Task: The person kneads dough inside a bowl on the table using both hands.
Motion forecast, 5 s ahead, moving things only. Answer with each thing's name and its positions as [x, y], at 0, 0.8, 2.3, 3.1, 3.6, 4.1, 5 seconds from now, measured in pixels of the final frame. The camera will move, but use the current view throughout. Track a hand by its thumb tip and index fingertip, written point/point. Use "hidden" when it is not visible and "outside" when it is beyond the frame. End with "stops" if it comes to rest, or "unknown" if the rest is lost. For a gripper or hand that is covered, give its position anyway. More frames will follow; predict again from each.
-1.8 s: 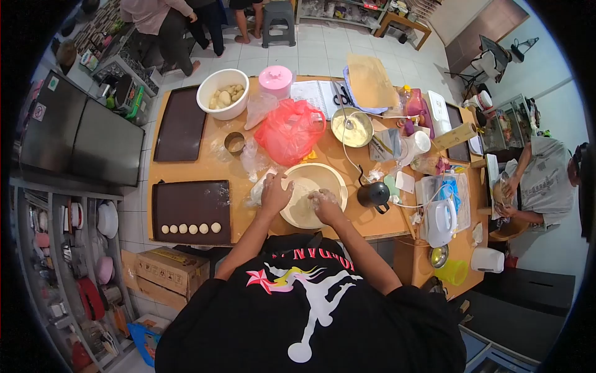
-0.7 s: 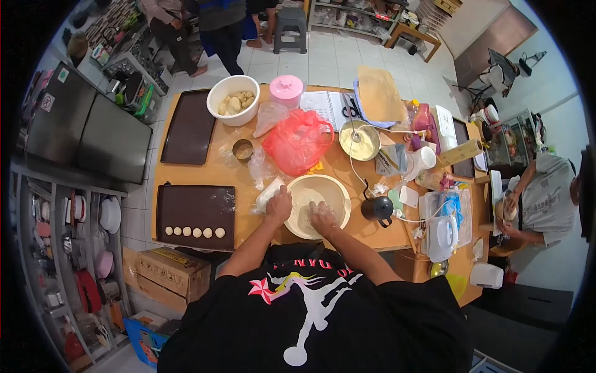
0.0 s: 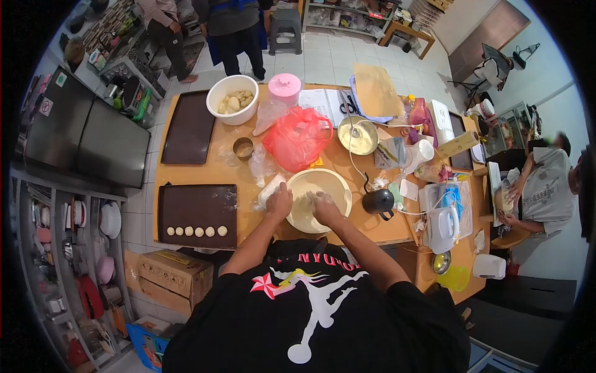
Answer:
lump of dough: [314, 202] [303, 204] [303, 213] [305, 203] [312, 219] [307, 199] [307, 202]
right hand: [314, 204]/[311, 195] [301, 196]/[307, 198] [302, 215]/[305, 213] [308, 190]/[310, 191] [310, 223]/[311, 220] [303, 199]/[307, 197] [307, 202]/[304, 193]

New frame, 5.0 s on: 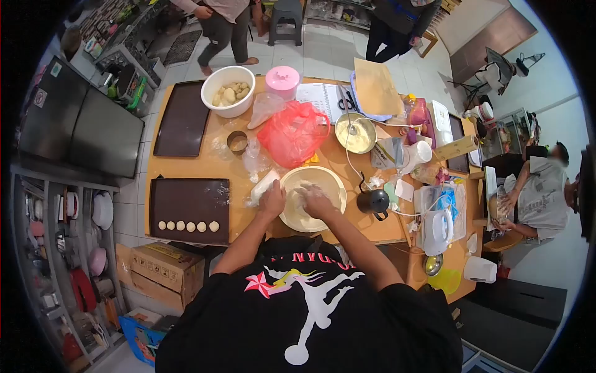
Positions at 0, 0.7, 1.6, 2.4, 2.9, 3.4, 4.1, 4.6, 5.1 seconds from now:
lump of dough: [301, 200] [312, 214] [310, 199] [310, 215] [307, 202] [311, 219] [308, 210] [312, 198] [304, 210]
right hand: [301, 200]/[299, 191] [313, 217]/[312, 213] [318, 191]/[319, 184] [309, 222]/[309, 219] [309, 193]/[312, 194] [316, 223]/[316, 216] [306, 215]/[313, 213] [325, 193]/[328, 191] [312, 212]/[312, 205]

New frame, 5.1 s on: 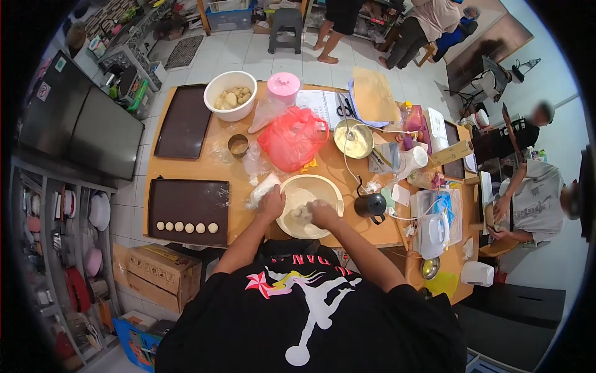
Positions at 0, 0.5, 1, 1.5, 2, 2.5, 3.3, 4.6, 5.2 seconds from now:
lump of dough: [303, 213] [303, 217] [302, 206] [308, 219] [297, 215] [307, 205] [310, 224] [309, 208] [309, 208]
left hand: [284, 193]/[278, 192] [283, 193]/[277, 191] [282, 192]/[276, 190] [283, 191]/[276, 190] [283, 191]/[276, 190] [282, 192]/[276, 190] [283, 191]/[276, 191] [284, 196]/[276, 186] [320, 205]/[316, 195]
right hand: [311, 214]/[311, 208] [306, 225]/[309, 221] [315, 193]/[313, 191] [319, 218]/[320, 216] [297, 218]/[301, 216] [310, 206]/[313, 192] [317, 227]/[316, 224] [322, 211]/[326, 201] [347, 208]/[352, 196]

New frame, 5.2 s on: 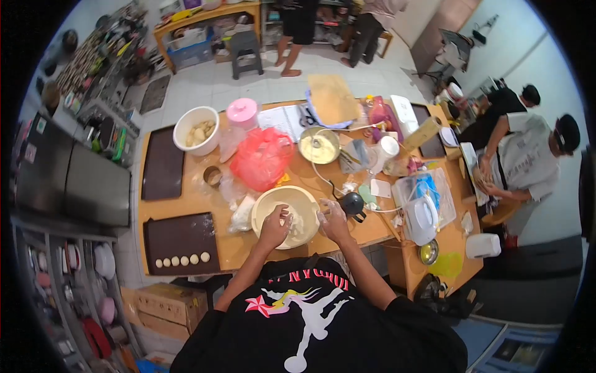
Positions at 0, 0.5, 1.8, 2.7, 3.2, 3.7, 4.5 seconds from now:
black gooseneck kettle: [350, 205] [350, 205] [348, 206] [339, 199] [336, 199] [331, 198] [331, 198]
left hand: [291, 217]/[286, 208] [338, 220]/[334, 208] [331, 216]/[327, 215] [274, 205]/[274, 203] [256, 223]/[254, 228] stops
right hand: [320, 214]/[322, 201] [356, 215]/[360, 208] [363, 208]/[361, 209] [359, 194]/[354, 199] [354, 192]/[351, 200] [350, 190]/[351, 197] [349, 190]/[350, 199]

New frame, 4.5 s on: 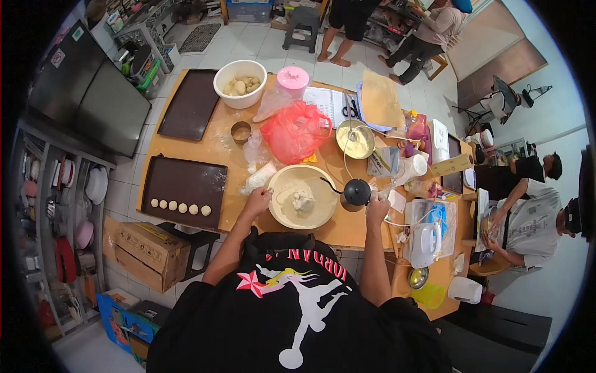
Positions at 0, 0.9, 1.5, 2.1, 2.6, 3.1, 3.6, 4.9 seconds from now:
lump of dough: [302, 202] [302, 202] [302, 202] [302, 202] [304, 200] [307, 185] [291, 195] [302, 191]
black gooseneck kettle: [356, 193] [358, 202] stops
right hand: [375, 191]/[372, 201] [376, 203]/[373, 205] [379, 209]/[373, 209] [385, 210]/[382, 213] [302, 209]/[299, 195] [307, 189]/[310, 180] [290, 203]/[285, 192] [297, 195]/[301, 184]

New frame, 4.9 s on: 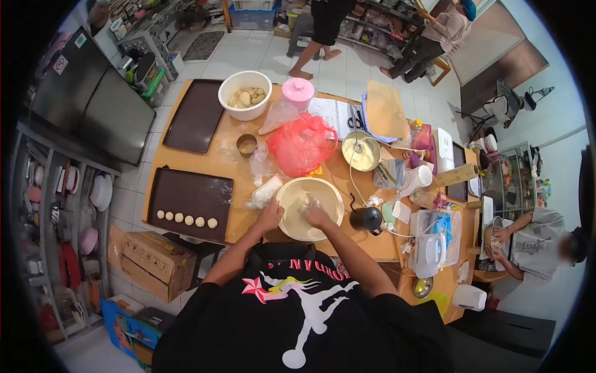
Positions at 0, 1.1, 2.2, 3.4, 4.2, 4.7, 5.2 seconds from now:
lump of dough: [308, 204] [301, 218] [293, 222] [294, 210] [292, 215] [300, 214] [298, 208]
right hand: [303, 208]/[308, 197] [300, 224]/[302, 210] [298, 226]/[300, 222] [297, 204]/[302, 199] [289, 217]/[291, 216] [295, 208]/[291, 210] [300, 206]/[301, 200]

